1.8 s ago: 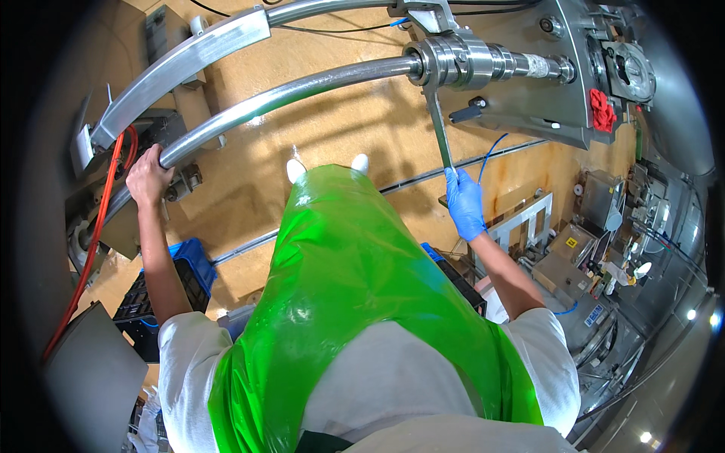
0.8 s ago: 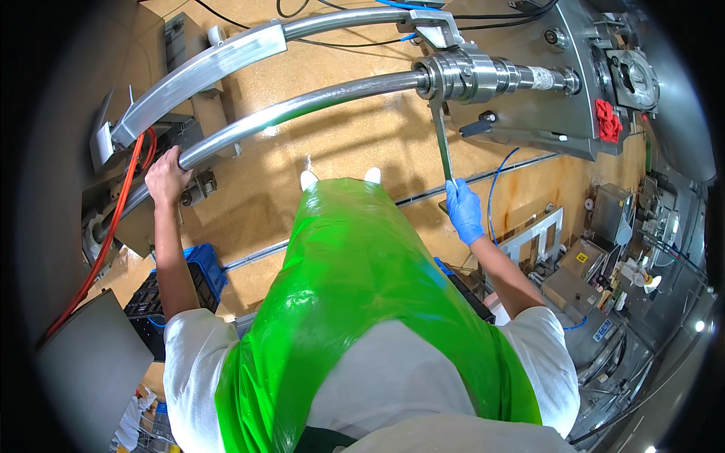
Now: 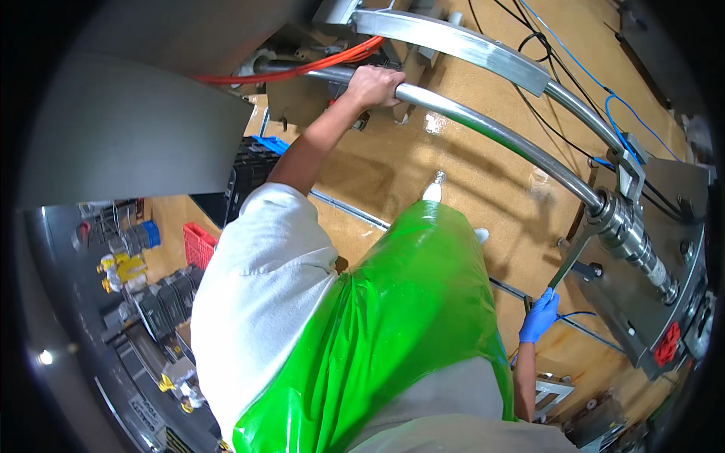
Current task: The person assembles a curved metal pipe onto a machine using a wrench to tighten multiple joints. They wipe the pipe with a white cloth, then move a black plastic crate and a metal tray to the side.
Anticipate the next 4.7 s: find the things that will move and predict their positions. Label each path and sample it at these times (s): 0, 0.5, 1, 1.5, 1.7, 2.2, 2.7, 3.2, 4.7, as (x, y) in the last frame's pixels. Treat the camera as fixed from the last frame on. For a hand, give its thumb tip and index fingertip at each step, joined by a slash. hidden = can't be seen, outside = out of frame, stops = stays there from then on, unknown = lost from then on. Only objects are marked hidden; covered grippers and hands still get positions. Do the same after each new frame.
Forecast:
steel hook wrench: (560, 275) (586, 309) (581, 260) (612, 192) (615, 195) (598, 230) (577, 264) (581, 256) (572, 235)
long curved steel pipe with white end collar: (459, 113) (501, 133) stops
left hand: (396, 95)/(396, 83) (542, 246)/(560, 213) (593, 262)/(586, 265) (599, 211)/(593, 205) (600, 215)/(594, 210) (604, 221)/(599, 217) (610, 237)/(600, 238) (611, 233)/(603, 234) (602, 215)/(595, 219)
right hand: (549, 291)/(546, 296) (563, 329)/(561, 331) (565, 280)/(560, 284) (606, 200)/(605, 197) (604, 202)/(603, 197) (585, 212)/(582, 206) (575, 240)/(573, 240) (576, 242)/(575, 242) (570, 222)/(566, 222)

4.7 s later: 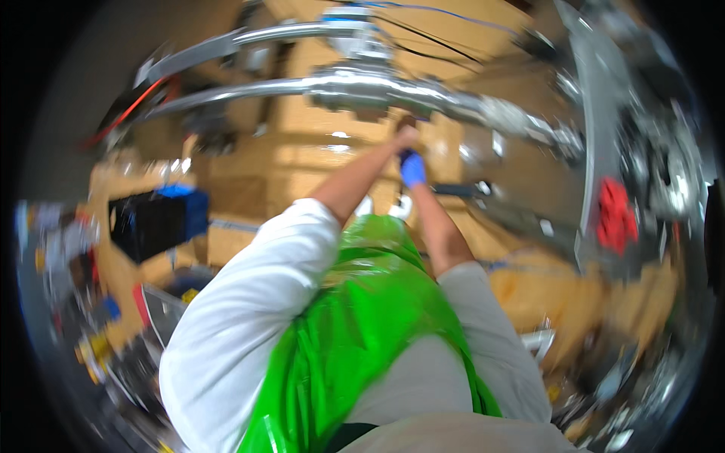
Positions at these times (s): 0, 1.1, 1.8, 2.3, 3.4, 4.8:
steel hook wrench: (406, 164) (445, 205) (336, 185) (333, 185) (353, 193) (510, 280)
left hand: (425, 126)/(423, 135) (453, 137)/(450, 70) (333, 110)/(339, 59) (337, 110)/(350, 74) (342, 120)/(350, 81) (256, 172)/(255, 173)
right hand: (401, 155)/(399, 157) (443, 239)/(449, 240) (339, 216)/(350, 223) (324, 211)/(332, 220) (338, 219)/(342, 228) (562, 285)/(542, 276)

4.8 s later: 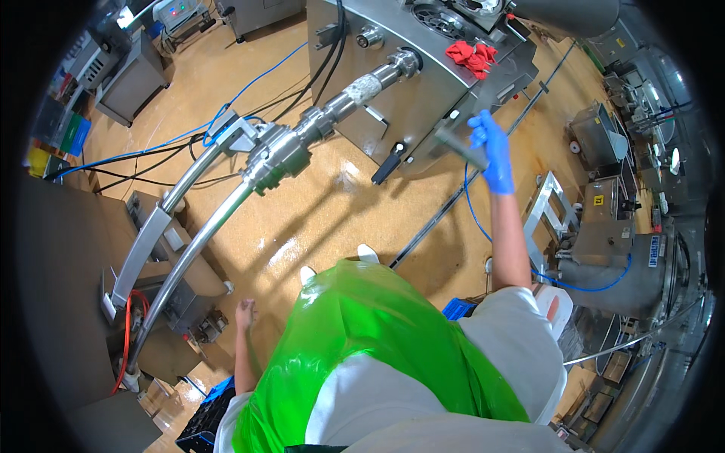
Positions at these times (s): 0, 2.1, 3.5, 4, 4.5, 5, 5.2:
long curved steel pipe with white end collar: (187, 258) (187, 258) (151, 271) (166, 373) (156, 347) (149, 324) (151, 320)
left hand: (253, 301)/(252, 302) (342, 347)/(343, 349) (164, 397)/(169, 386) (154, 401)/(157, 392) (133, 378)/(142, 372) (158, 379)/(167, 372) (183, 383)/(188, 378)
right hand: (485, 113)/(472, 124) (500, 64)/(503, 65) (136, 339)/(127, 323) (167, 379)/(159, 369) (147, 360)/(141, 347) (138, 361)/(131, 345) (141, 359)/(133, 345)

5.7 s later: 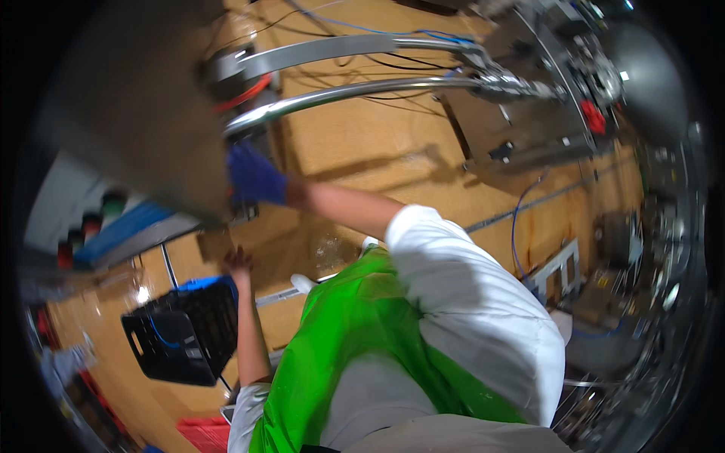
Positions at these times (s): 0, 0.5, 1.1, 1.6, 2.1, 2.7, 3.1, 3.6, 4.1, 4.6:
steel hook wrench: hidden hidden (592, 148) (586, 152) (528, 125) (492, 139) (479, 139) (473, 141) (472, 142) (495, 144)
long curved steel pipe with white end collar: (328, 94) (382, 84) (382, 84) (382, 84) (382, 84) (382, 84) (375, 84) (368, 90) (357, 96) (347, 96)
left hand: (240, 254)/(234, 250) (331, 209)/(326, 208) (396, 153)/(388, 154) (444, 165)/(434, 161) (513, 88)/(492, 57) (483, 86)/(464, 67) (478, 89)/(451, 84) (478, 88)/(452, 83) (476, 89)/(451, 83) (485, 91)/(464, 71)
right hand: (232, 190)/(221, 164) (531, 155)/(534, 154) (588, 148)/(587, 159) (594, 149)/(595, 157) (542, 148)/(537, 141) (499, 155)/(494, 154) (486, 161)/(484, 161) (481, 166)/(480, 164) (479, 167)/(480, 165) (502, 167)/(498, 163)

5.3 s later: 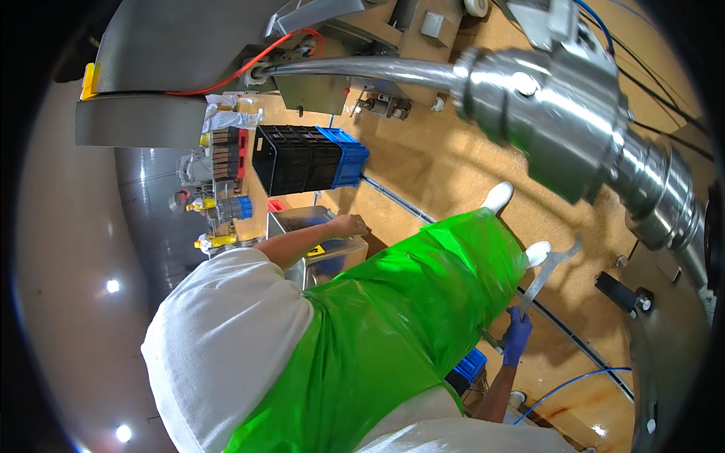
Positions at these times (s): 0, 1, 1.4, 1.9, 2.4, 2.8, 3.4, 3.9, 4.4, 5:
steel hook wrench: (530, 294) (532, 349) hidden hidden hidden hidden hidden hidden hidden hidden
long curved steel pipe with white end collar: (362, 68) (362, 68) (362, 68) (362, 68) (362, 68) (362, 68) (357, 28) (305, 93) (300, 77) (321, 45)
left hand: (367, 234)/(363, 227) (404, 241)/(403, 237) (431, 211)/(431, 207) (390, 237)/(387, 235) (359, 257)/(360, 260) (307, 205)/(312, 211) (259, 109)/(269, 106) (254, 107)/(272, 107) (248, 88)/(266, 90) (263, 100)/(281, 102)
right hand: (514, 309)/(510, 313) (507, 369)/(507, 365) unknown

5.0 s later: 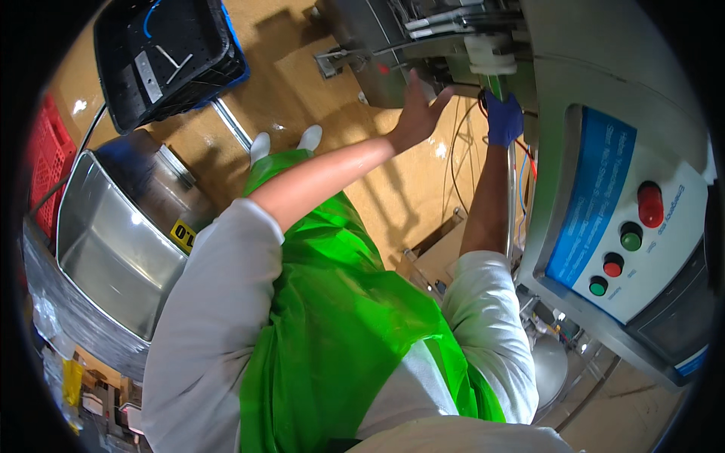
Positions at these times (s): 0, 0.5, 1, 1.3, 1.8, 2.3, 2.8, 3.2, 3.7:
long curved steel pipe with white end collar: (511, 181) (505, 205) (500, 221) stops
left hand: (451, 94)/(410, 69) (360, 111)/(333, 98) (278, 126)/(270, 123) (368, 198)/(365, 192) (393, 225)/(390, 217) (399, 240)/(393, 233) (356, 291)/(347, 288) (364, 290)/(354, 287) (354, 288)/(346, 286)
right hand: (486, 88)/(498, 95) (486, 107)/(493, 110) (390, 258)/(404, 257) (356, 305)/(352, 307) (421, 332)/(417, 332) (464, 357)/(462, 359) (459, 332)/(457, 332) (457, 330)/(456, 330) unknown

